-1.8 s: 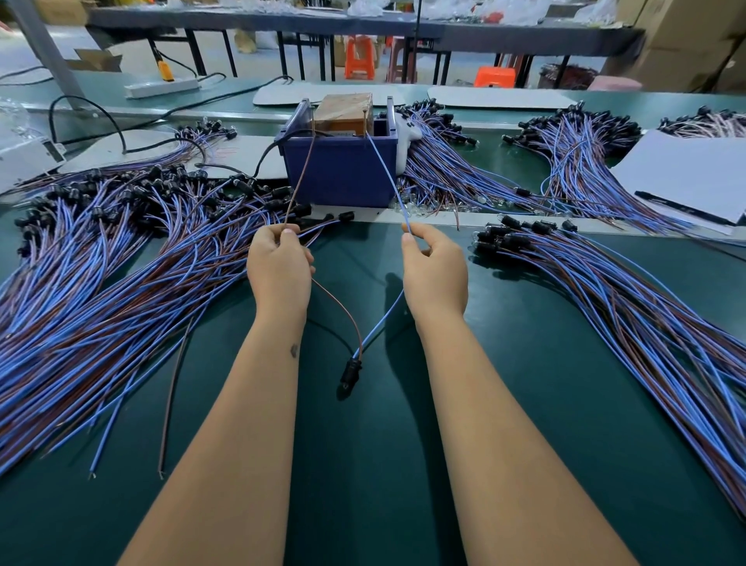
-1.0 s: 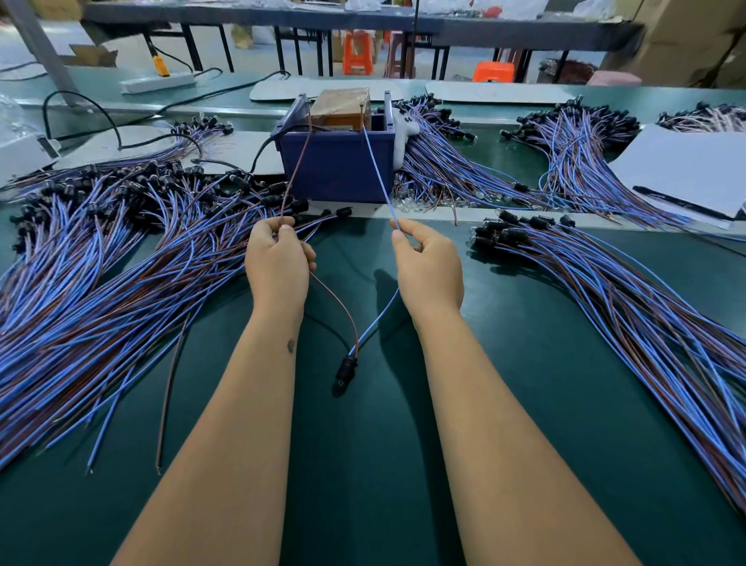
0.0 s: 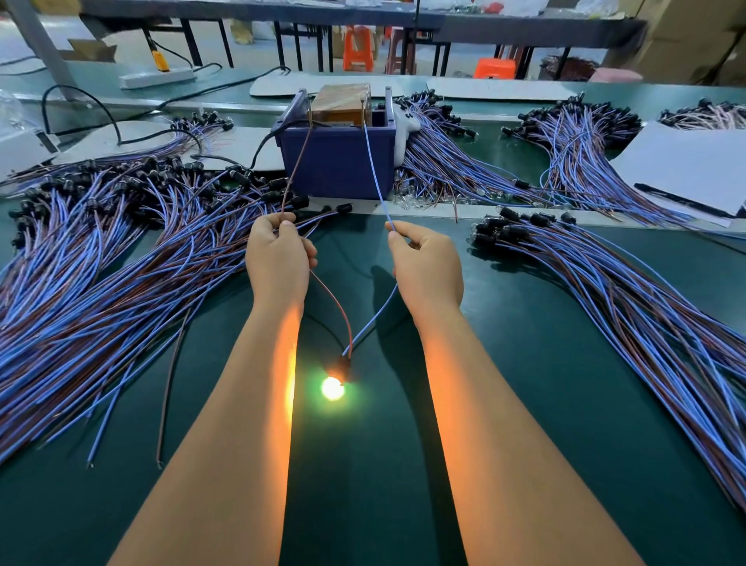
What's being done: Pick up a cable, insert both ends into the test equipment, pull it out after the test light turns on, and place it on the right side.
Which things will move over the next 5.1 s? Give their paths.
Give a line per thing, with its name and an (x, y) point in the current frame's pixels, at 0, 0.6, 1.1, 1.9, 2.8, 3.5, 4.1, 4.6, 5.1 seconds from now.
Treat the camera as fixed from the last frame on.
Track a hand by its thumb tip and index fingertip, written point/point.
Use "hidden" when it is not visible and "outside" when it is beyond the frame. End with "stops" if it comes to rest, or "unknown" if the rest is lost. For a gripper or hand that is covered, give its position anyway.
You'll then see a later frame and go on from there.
blue and brown cable with black lamp socket: (399, 245) (357, 241) (339, 235) (383, 239) (668, 299) hidden hidden hidden hidden
blue and brown cable with black lamp socket: hidden hidden hidden hidden hidden (257, 241) (273, 248) (326, 233) (407, 236)
left hand: (282, 227)/(296, 217) (341, 222)/(356, 212) (283, 207)/(296, 215) (389, 268)/(403, 270) (504, 331)/(532, 322) (296, 242)/(304, 210) (290, 227)/(301, 221) (320, 189)/(344, 217) (339, 210)/(373, 222)
right hand: (397, 231)/(388, 219) (361, 229)/(351, 215) (339, 266)/(357, 286) (430, 199)/(418, 205) (602, 235)/(569, 216) (356, 262)/(346, 260) (358, 260)/(345, 263) (395, 218)/(363, 224) (406, 217)/(406, 205)

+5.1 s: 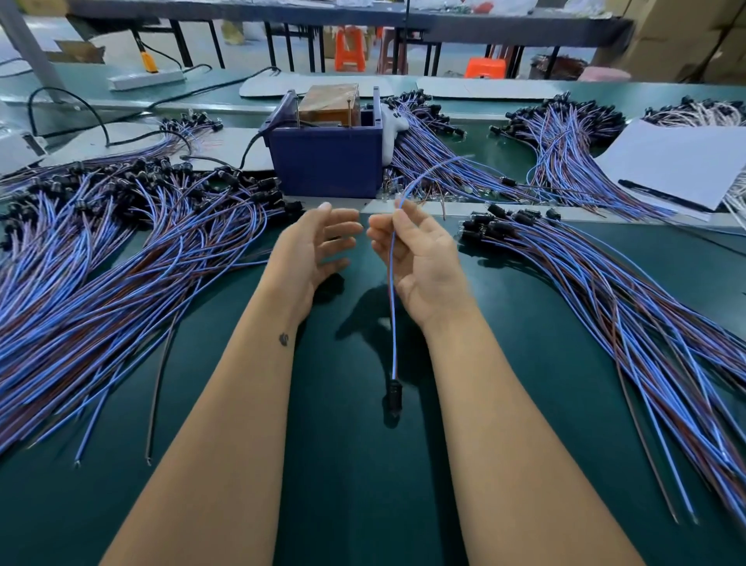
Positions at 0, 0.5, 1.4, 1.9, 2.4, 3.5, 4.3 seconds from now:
blue and brown cable with black lamp socket: (394, 233) (357, 252) (376, 246) stops
left hand: (327, 208)/(360, 220) (353, 233)/(372, 233) (303, 214)/(320, 210) (306, 219)/(318, 212) (306, 216)/(317, 207) (302, 212)/(314, 203) (312, 214)/(322, 208)
right hand: (392, 215)/(392, 203) (353, 242)/(344, 244) (373, 224)/(361, 227) (373, 222)/(361, 223) (370, 223)/(360, 224) (368, 225)/(357, 227) (374, 219)/(362, 218)

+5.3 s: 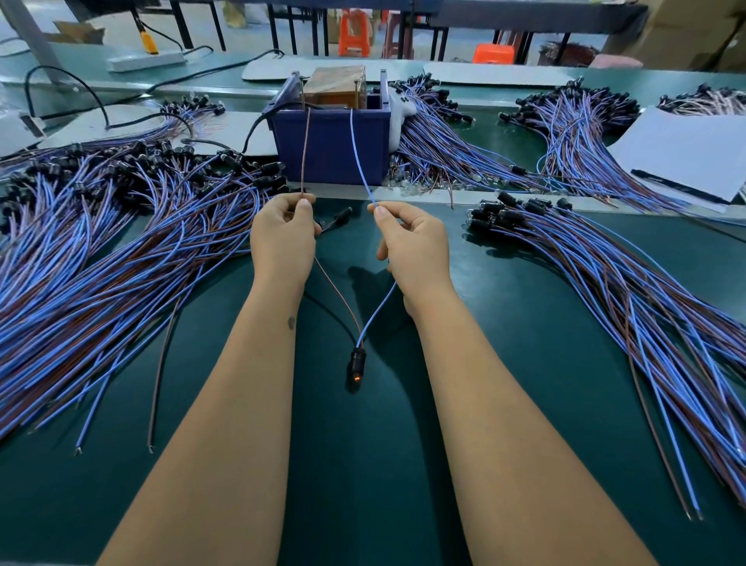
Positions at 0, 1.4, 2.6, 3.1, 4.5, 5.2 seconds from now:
blue and brown cable with black lamp socket: (382, 231) (340, 205) (548, 275) (620, 296) hidden hidden
blue and brown cable with black lamp socket: hidden hidden (230, 251) (248, 252) (393, 196) (368, 237)
left hand: (297, 200)/(314, 196) (303, 180)/(311, 181) (469, 306)/(503, 306) (316, 245)/(304, 216) (337, 201)/(364, 211) (371, 217)/(379, 215)
right hand: (381, 207)/(368, 206) (367, 238)/(366, 250) (533, 193)/(521, 185) (481, 197)/(485, 183) (395, 205)/(379, 202) (374, 231)/(364, 229)

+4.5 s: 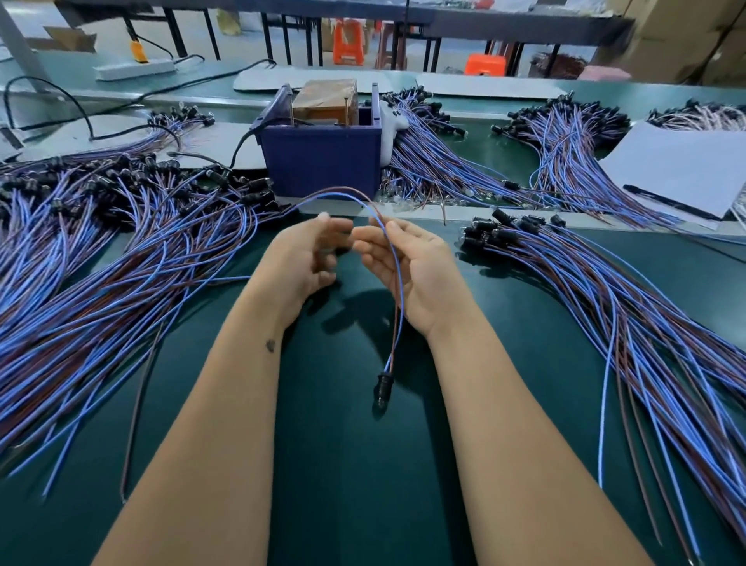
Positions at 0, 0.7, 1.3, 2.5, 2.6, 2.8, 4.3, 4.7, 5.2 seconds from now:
blue and brown cable with black lamp socket: (382, 222) (357, 263) (349, 263) (338, 251) (338, 251) (336, 253) (341, 255) (344, 263) (335, 229)
left hand: (326, 220)/(354, 231) (362, 237)/(370, 235) (322, 227)/(342, 231) (308, 211)/(328, 217) (306, 213)/(326, 217) (298, 215)/(317, 219) (281, 225)/(302, 221) (340, 229)/(358, 231) (308, 202)/(311, 207)
right hand: (386, 226)/(369, 223) (364, 252)/(354, 250) (378, 241)/(372, 241) (369, 244)/(356, 241) (369, 245)/(357, 243) (369, 246)/(355, 245) (392, 246)/(380, 240) (353, 251)/(344, 248) (345, 261)/(348, 269)

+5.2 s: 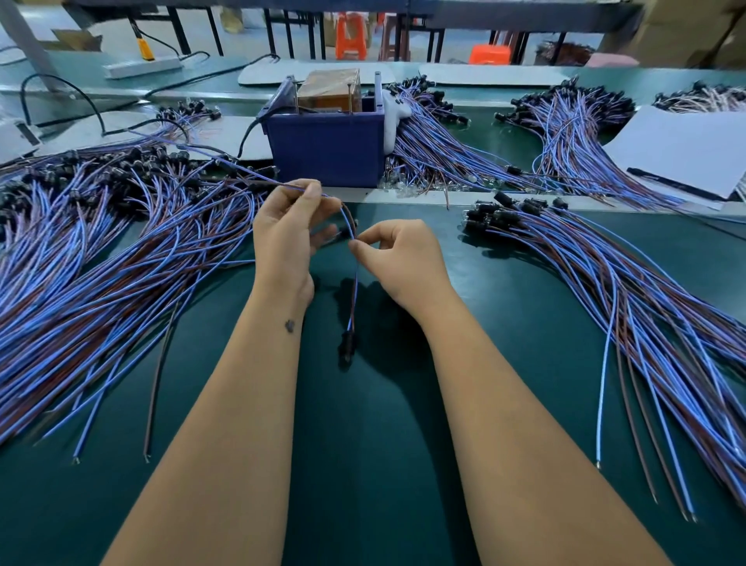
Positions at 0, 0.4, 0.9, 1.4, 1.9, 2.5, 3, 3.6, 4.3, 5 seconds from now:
blue and brown cable with black lamp socket: (340, 205) (385, 241) (616, 294) hidden hidden hidden hidden hidden hidden hidden
blue and brown cable with black lamp socket: (219, 266) (219, 266) (219, 266) (219, 266) (219, 266) (219, 266) (265, 242) (396, 206) (367, 230) (363, 236)
bundle of blue and brown cables: (620, 287) (620, 287) (620, 287) (686, 304) (740, 301) (671, 265) stops
left hand: (314, 185)/(318, 189) (389, 231)/(409, 242) (456, 288)/(479, 289) (525, 250)/(528, 238) (542, 245)/(565, 244) (342, 238)/(335, 229) (373, 194)/(397, 194) (393, 235)/(387, 251) (358, 215)/(369, 216) (320, 213)/(335, 214)
right hand: (351, 242)/(354, 250) (452, 217)/(442, 196) (558, 243)/(549, 251) (582, 279)/(584, 279) (593, 277)/(610, 270) (380, 241)/(363, 222) (386, 209)/(365, 213) (405, 211)/(384, 215) (373, 228)/(367, 229) (406, 209)/(400, 207)

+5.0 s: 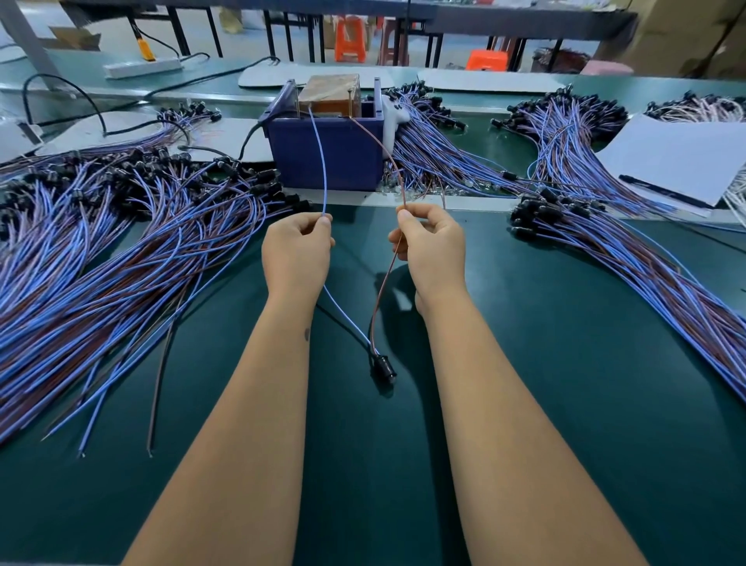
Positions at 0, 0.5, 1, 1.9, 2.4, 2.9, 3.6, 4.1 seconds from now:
blue and brown cable with black lamp socket: (361, 239) (358, 237) (358, 239) (337, 210) (395, 241) (463, 312) (625, 306) (625, 306)
left hand: (320, 216)/(335, 217) (311, 213)/(323, 213) (311, 212)/(322, 210) (292, 196)/(308, 201) (388, 252)/(403, 244) (412, 293)/(461, 291) (405, 262)/(435, 261) (297, 242)/(269, 215)
right hand: (404, 213)/(398, 211) (403, 214)/(398, 211) (405, 214)/(397, 211) (354, 230)/(359, 246) (437, 193)/(435, 185) (457, 238)/(445, 239) (444, 217)/(438, 221) (378, 243)/(365, 252)

